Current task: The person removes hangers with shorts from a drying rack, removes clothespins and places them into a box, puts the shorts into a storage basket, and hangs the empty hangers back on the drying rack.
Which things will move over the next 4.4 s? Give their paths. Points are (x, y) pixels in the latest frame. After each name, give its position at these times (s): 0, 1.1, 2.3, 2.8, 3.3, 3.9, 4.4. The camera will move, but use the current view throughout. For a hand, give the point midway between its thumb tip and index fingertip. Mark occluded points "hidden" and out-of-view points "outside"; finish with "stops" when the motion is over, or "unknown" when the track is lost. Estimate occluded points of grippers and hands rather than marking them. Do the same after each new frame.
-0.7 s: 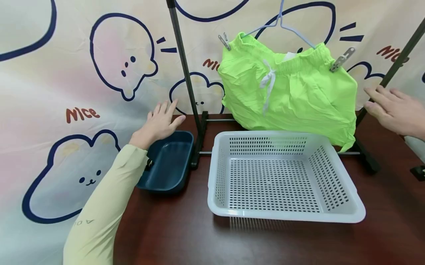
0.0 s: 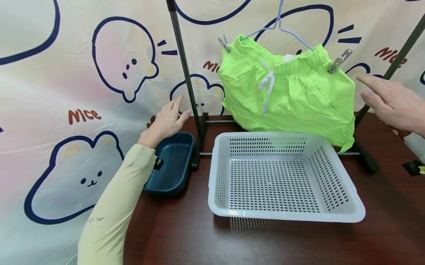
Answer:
neon green shorts: (289, 93) (289, 93) (284, 93) (284, 93) (282, 93) (281, 88) (278, 92)
light blue wire hanger: (279, 22) (279, 22) (277, 23) (276, 23) (274, 24) (277, 17) (267, 24)
gray clothespin: (225, 44) (225, 44) (225, 42) (224, 41) (218, 45) (218, 37) (209, 51)
gray clothespin: (340, 61) (340, 61) (332, 66) (333, 66) (336, 61) (341, 55) (338, 53)
right hand: (357, 81) (341, 69) (321, 83) (320, 83) (322, 78) (326, 70) (327, 72)

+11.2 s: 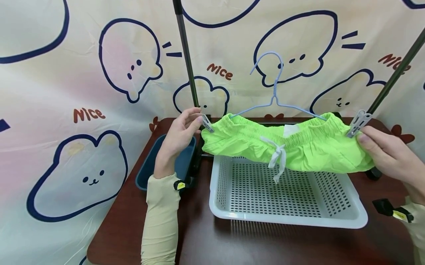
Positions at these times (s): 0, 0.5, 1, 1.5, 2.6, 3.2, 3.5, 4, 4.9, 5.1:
gray clothespin: (207, 124) (207, 128) (206, 130) (209, 127) (208, 131) (205, 128) (205, 126) (209, 126) (199, 123) (196, 123)
gray clothespin: (359, 124) (358, 123) (357, 124) (363, 120) (370, 120) (370, 119) (369, 120) (368, 121) (372, 119) (371, 119)
left hand: (198, 115) (202, 122) (201, 125) (201, 124) (196, 130) (192, 127) (192, 123) (197, 126) (186, 124) (184, 124)
right hand: (347, 139) (348, 137) (353, 135) (356, 131) (363, 129) (365, 131) (364, 131) (363, 132) (368, 131) (368, 131)

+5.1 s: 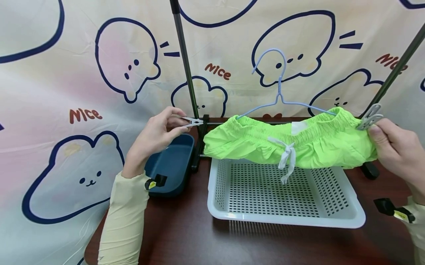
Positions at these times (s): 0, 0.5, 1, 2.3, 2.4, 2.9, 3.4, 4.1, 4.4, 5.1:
gray clothespin: (194, 122) (187, 127) (179, 128) (178, 137) (178, 137) (179, 140) (180, 145) (180, 150) (181, 151) (179, 155)
left hand: (182, 124) (176, 127) (169, 129) (168, 138) (168, 138) (170, 140) (172, 145) (172, 150) stops

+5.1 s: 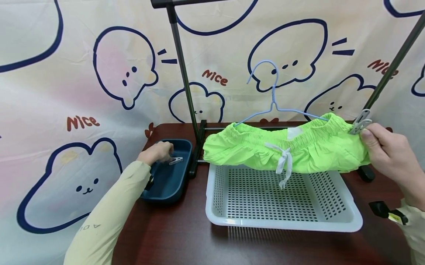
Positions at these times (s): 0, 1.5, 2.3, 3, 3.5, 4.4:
left hand: (169, 156) (178, 140) (192, 128) (206, 118) (221, 114) (271, 112)

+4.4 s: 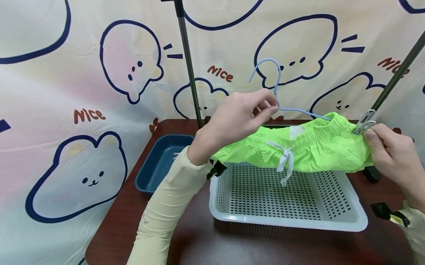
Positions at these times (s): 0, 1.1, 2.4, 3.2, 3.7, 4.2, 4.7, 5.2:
neon green shorts: (291, 147) (296, 156) (298, 162) (299, 163) (298, 164) (298, 162) (298, 160) (298, 157)
light blue wire hanger: (277, 101) (274, 104) (271, 107) stops
gray clothespin: (364, 122) (364, 123) (362, 121) (363, 122) (356, 132) (352, 131) (352, 127) (349, 123)
left hand: (272, 111) (344, 122) (369, 123) (359, 126) (352, 124) (345, 122) (339, 117) (330, 118)

